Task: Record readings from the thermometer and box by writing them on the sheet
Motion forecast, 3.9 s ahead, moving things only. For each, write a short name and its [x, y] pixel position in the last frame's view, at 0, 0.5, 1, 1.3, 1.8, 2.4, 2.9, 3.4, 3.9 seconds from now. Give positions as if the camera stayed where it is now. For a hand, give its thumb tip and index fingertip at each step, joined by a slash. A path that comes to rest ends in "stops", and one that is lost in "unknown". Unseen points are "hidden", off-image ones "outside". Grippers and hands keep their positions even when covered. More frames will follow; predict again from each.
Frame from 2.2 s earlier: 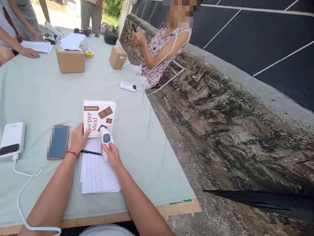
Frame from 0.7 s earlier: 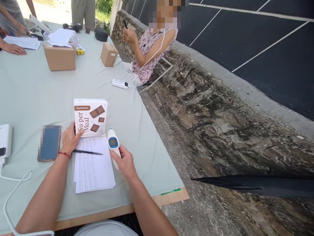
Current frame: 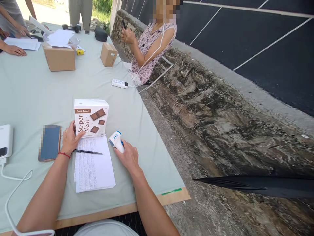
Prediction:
black pen: [88, 152] [88, 153] [123, 154] [116, 149] [114, 151] [112, 151] [113, 151] stops
white Super Meal box: [91, 119] [95, 121] [98, 122] [101, 123] stops
left hand: [84, 130]/[78, 122] [87, 134]/[80, 124] [90, 139]/[83, 125] [90, 142]/[82, 124] [92, 142]/[85, 125] stops
right hand: [116, 148]/[119, 141] [95, 154]/[94, 153] [108, 149]/[109, 150] [104, 147]/[104, 147] [103, 149]/[103, 152] stops

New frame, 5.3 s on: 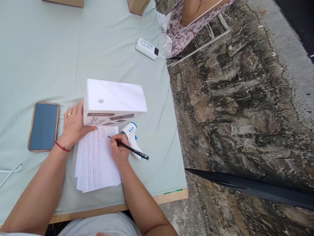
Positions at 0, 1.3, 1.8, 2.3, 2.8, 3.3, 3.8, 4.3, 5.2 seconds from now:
black pen: [129, 148] [106, 155] [105, 144] [104, 146] [104, 146] [104, 146] [104, 146] [104, 145] [99, 151]
white Super Meal box: [114, 104] [109, 106] [109, 105] [109, 105] [109, 105] [109, 105] [110, 104] [109, 104] [102, 97]
left hand: [94, 127]/[86, 104] [89, 124]/[83, 102] [90, 125]/[84, 102] [91, 125]/[84, 103] [90, 125]/[85, 102] [90, 125]/[85, 102] [91, 125]/[85, 101] [91, 125]/[85, 103] [93, 116]/[85, 103]
right hand: [112, 139]/[112, 141] [120, 142]/[115, 136] [119, 142]/[116, 140] [119, 144]/[115, 141] [119, 144]/[115, 141] [119, 144]/[115, 140] [118, 144]/[114, 140] [119, 143]/[114, 140] [129, 142]/[131, 135]

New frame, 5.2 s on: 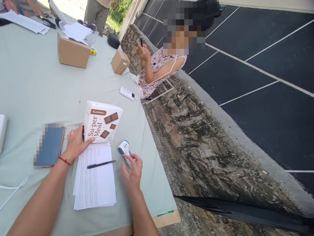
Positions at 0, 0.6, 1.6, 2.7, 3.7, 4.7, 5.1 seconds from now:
white and blue infrared thermometer: [125, 152] [125, 150] [109, 145] [118, 153] [127, 156] stops
black pen: [101, 165] [101, 165] [101, 165] [101, 165] [101, 164] [119, 166] [118, 165]
white Super Meal box: [102, 123] [103, 122] [103, 121] [103, 122] [107, 127] [109, 126] [110, 126]
left hand: [94, 137]/[88, 126] [94, 136]/[87, 126] [93, 135]/[87, 127] [94, 137]/[87, 125] [91, 141]/[86, 123] [93, 149]/[87, 122] [93, 149]/[87, 123]
right hand: [124, 162]/[124, 156] [122, 155]/[126, 149] [108, 147]/[104, 145] [112, 159]/[111, 153] [112, 164]/[107, 160] [106, 159]/[106, 162] [105, 159]/[105, 162]

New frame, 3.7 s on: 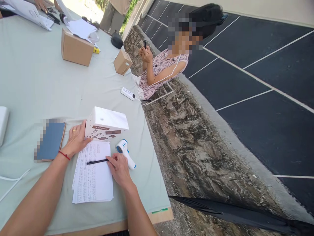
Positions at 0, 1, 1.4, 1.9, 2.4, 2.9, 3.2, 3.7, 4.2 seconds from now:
black pen: [99, 161] [117, 162] stops
left hand: [90, 137]/[86, 120] [91, 145]/[87, 119] [92, 145]/[87, 120] [91, 145]/[87, 119] [92, 145]/[88, 119] [92, 145]/[87, 120] [92, 146]/[88, 119] [92, 145]/[87, 120] [92, 142]/[87, 120]
right hand: [110, 161]/[105, 157] [105, 156]/[105, 159] [103, 156]/[103, 159] [103, 156]/[103, 159] [104, 156]/[104, 159] [105, 157]/[105, 160] stops

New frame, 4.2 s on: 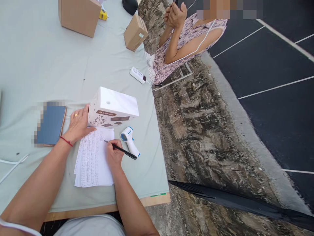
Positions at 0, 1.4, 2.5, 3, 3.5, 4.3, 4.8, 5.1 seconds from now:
white and blue infrared thermometer: [130, 141] [121, 132] [112, 129] [110, 130] [114, 134] [116, 139] [129, 141] [131, 145]
black pen: [121, 149] [96, 159] stops
white Super Meal box: [113, 108] [108, 102] stops
left hand: [94, 128]/[89, 104] [93, 115]/[87, 104] stops
right hand: [109, 142]/[109, 145] [122, 137]/[116, 136] [112, 130]/[106, 130] [109, 131]/[106, 131] [110, 138]/[106, 137] [111, 145]/[113, 137] [125, 146]/[132, 141] [113, 150]/[111, 143]

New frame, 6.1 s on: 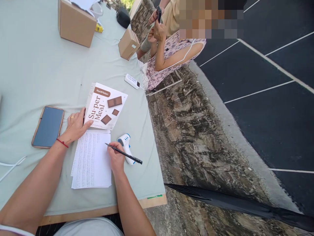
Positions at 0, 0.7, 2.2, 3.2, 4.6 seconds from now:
black pen: [125, 153] [116, 149] [115, 150] [116, 150] [118, 151]
right hand: [108, 147]/[109, 146] [102, 145]/[101, 148] [102, 146]/[102, 148] [103, 145]/[103, 148] [105, 145]/[105, 147]

